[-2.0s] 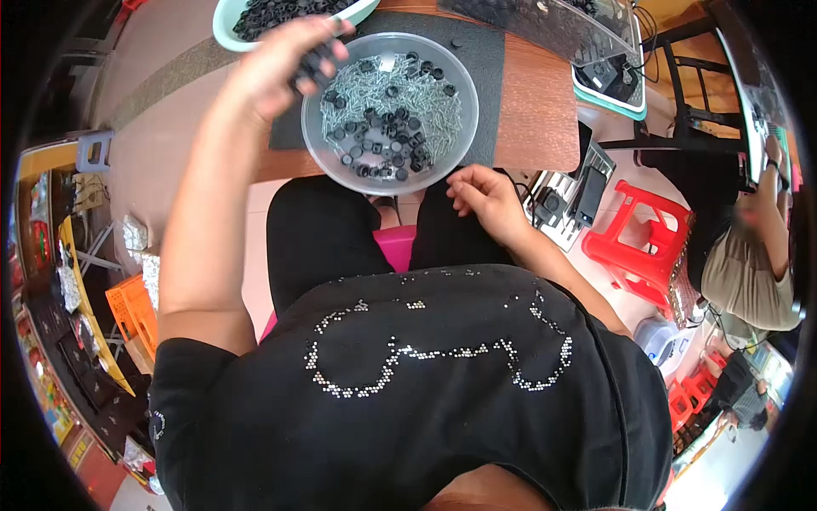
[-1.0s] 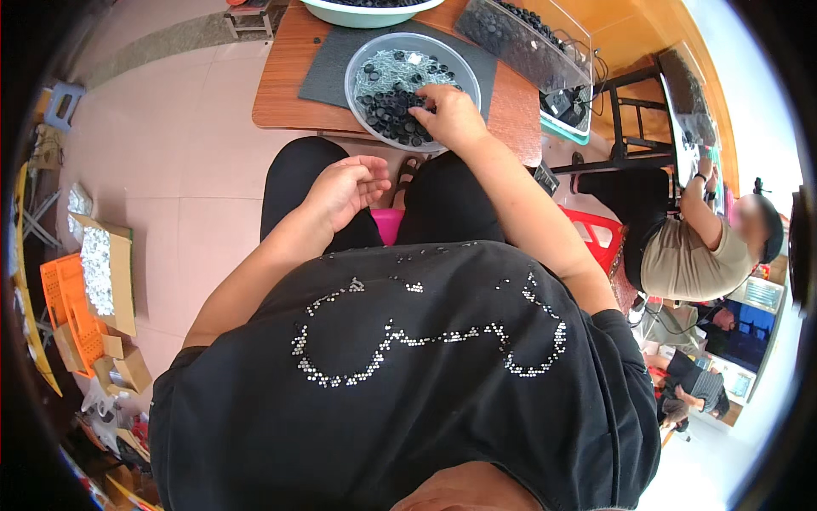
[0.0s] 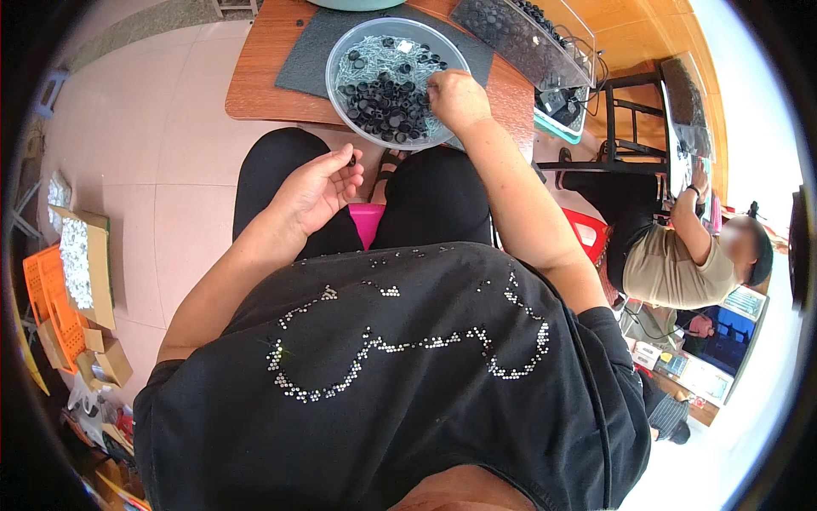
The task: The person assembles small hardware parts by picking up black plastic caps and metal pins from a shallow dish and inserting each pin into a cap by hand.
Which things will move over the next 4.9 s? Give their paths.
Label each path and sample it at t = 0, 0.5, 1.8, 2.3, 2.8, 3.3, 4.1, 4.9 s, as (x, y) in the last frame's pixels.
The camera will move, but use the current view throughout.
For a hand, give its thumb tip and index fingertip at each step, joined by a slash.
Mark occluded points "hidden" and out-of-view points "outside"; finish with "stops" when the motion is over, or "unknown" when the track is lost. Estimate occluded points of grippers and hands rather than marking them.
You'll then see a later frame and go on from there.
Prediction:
black plastic cap: (352, 160) (353, 162) hidden (349, 183) (352, 185) (343, 184) (345, 183) (372, 157)
small metal pin: hidden hidden hidden hidden hidden hidden (449, 104) (391, 154)
left hand: (348, 144)/(361, 152) (350, 153)/(363, 150) (364, 150)/(378, 150) (367, 152)/(371, 162) (367, 151)/(382, 162) (355, 154)/(368, 162) (357, 154)/(370, 162) (366, 152)/(381, 142)
right hand: (439, 87)/(439, 82) (455, 83)/(454, 83) (383, 158)/(382, 154) (449, 103)/(450, 95) (414, 133)/(410, 139) (435, 116)/(437, 112) (440, 104)/(444, 88) (409, 142)/(400, 138)

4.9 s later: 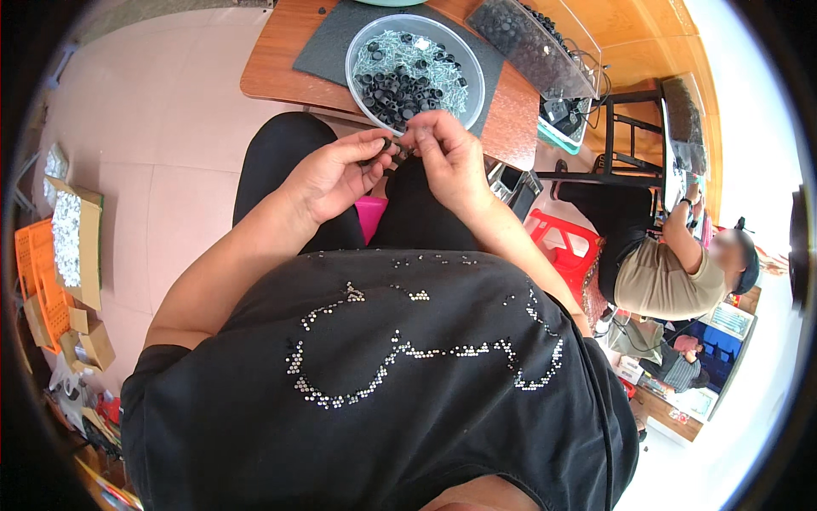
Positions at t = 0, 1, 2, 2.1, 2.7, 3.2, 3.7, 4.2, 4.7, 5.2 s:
black plastic cap: (384, 144) (394, 145) (386, 136) (389, 138) (380, 146) (395, 146) (400, 152) (405, 157) (410, 165) (417, 164)
left hand: (379, 139)/(393, 130) (387, 141)/(401, 134) (376, 125)/(394, 131) (378, 128)/(397, 133) (379, 135)/(397, 134) (387, 134)/(409, 134) (393, 140)/(415, 134) (395, 144)/(412, 143) (398, 154)/(417, 159) (402, 156)/(422, 161)
right hand: (422, 132)/(413, 128) (412, 143)/(406, 134) (403, 142)/(402, 125) (401, 144)/(399, 127) (427, 154)/(429, 138) (420, 159)/(423, 145) (412, 161)/(417, 145) (405, 170)/(410, 143) (403, 179)/(409, 153) (410, 174)/(415, 153)

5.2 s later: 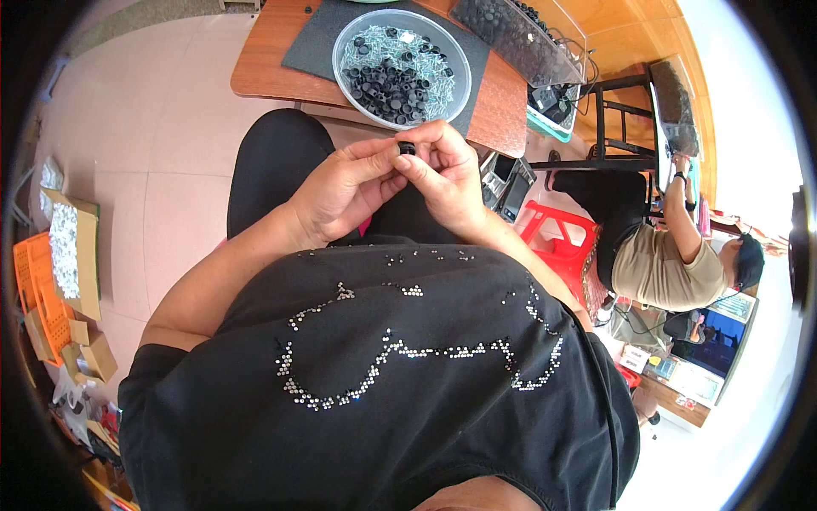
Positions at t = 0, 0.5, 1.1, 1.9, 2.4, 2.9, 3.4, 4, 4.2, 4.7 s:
black plastic cap: (407, 148) (403, 147) (408, 148) (375, 132) (373, 130) (372, 127) (368, 134) (389, 148) (393, 155) hidden
left hand: (392, 141)/(412, 146) (390, 138)/(408, 137) (391, 145)/(413, 137) (353, 128)/(379, 129) (347, 129)/(375, 129) (345, 124)/(369, 124) (345, 135)/(367, 130) (383, 149)/(400, 145) (386, 155)/(402, 148) (372, 142)/(386, 135)
right hand: (400, 158)/(404, 137) (395, 161)/(398, 128) (396, 150)/(399, 139) (377, 149)/(380, 137) (369, 143)/(374, 136) (379, 146)/(378, 132) (379, 157)/(377, 139) (390, 157)/(385, 140) (391, 161)/(383, 145) (382, 156)/(374, 137)

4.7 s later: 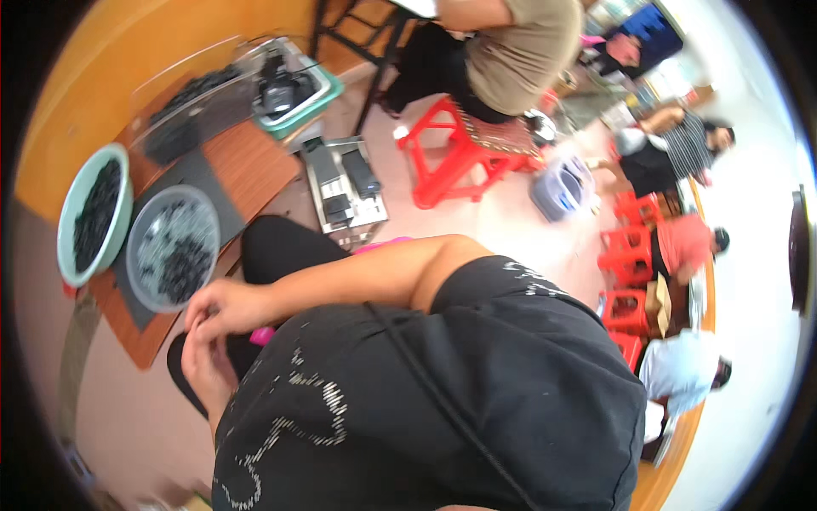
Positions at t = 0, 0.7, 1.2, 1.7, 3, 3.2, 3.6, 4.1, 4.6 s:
black plastic cap: hidden hidden hidden (261, 245) (258, 266) (259, 270) (257, 270) (254, 274) (262, 290)
left hand: (200, 327)/(206, 307) (212, 315)/(206, 293) (231, 311)/(211, 285) (242, 344)/(241, 332) (237, 343)/(235, 329) (238, 343)/(235, 329) (237, 342)/(235, 329) (237, 341)/(237, 328) (238, 335)/(239, 322)
right hand: (205, 332)/(196, 325) (227, 316)/(232, 320) (244, 277)/(241, 278) (259, 261)/(259, 244) (261, 280)/(269, 275) (261, 285)/(269, 280) (261, 285)/(252, 274) (259, 284)/(255, 285) (262, 295)/(259, 293)

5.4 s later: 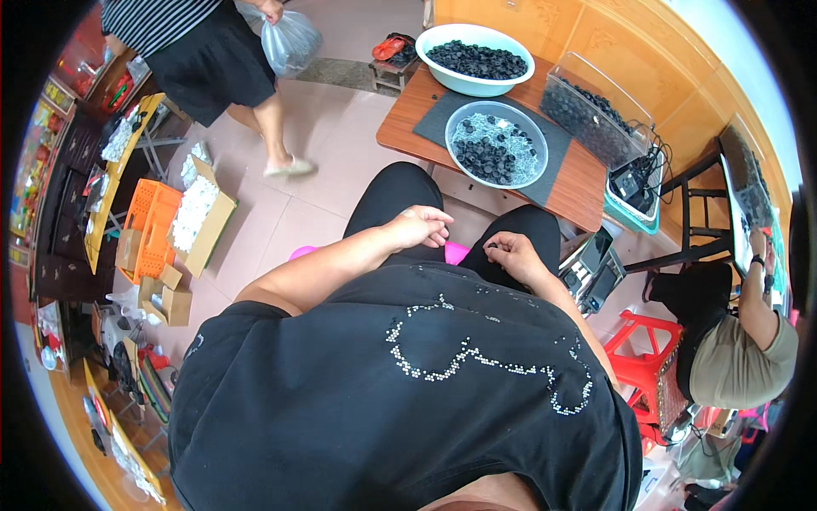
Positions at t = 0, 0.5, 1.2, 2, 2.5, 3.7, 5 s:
left hand: (446, 220)/(455, 218) (552, 345)/(550, 327) (647, 250)/(601, 215) (730, 315)/outside (636, 214)/(617, 24) (445, 203)/(454, 202) (445, 199)/(451, 198)
right hand: (490, 247)/(489, 246) (487, 244)/(487, 242) (485, 248)/(486, 248) (485, 253)/(484, 251) (489, 242)/(490, 245) (518, 163)/(521, 159) (526, 156)/(527, 156)

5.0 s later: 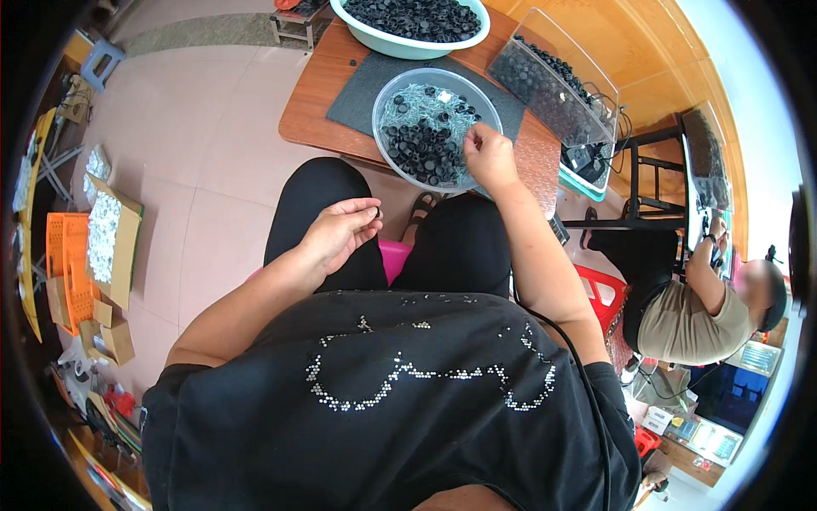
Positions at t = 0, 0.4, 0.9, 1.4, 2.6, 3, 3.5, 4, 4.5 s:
black plastic cap: (378, 212) (379, 201) (389, 217) (383, 218) (385, 212) (390, 221) (401, 229) (410, 224) (388, 211)
small metal pin: hidden hidden hidden hidden (412, 213) (401, 215) (399, 214) stops
left hand: (376, 206)/(383, 201) (373, 192)/(386, 192) (385, 208)/(395, 206) (383, 206)/(386, 203) (383, 201)/(392, 196) (388, 207)/(399, 206) (397, 212)/(403, 214) (407, 206)/(413, 208) (379, 192)/(393, 203)
right hand: (473, 137)/(473, 136) (449, 167)/(444, 163) (415, 205)/(412, 203) (438, 151)/(441, 144) (421, 212)/(420, 212) (409, 212)/(411, 211) (410, 221)/(407, 214) (417, 216)/(414, 214) (403, 224)/(404, 206)

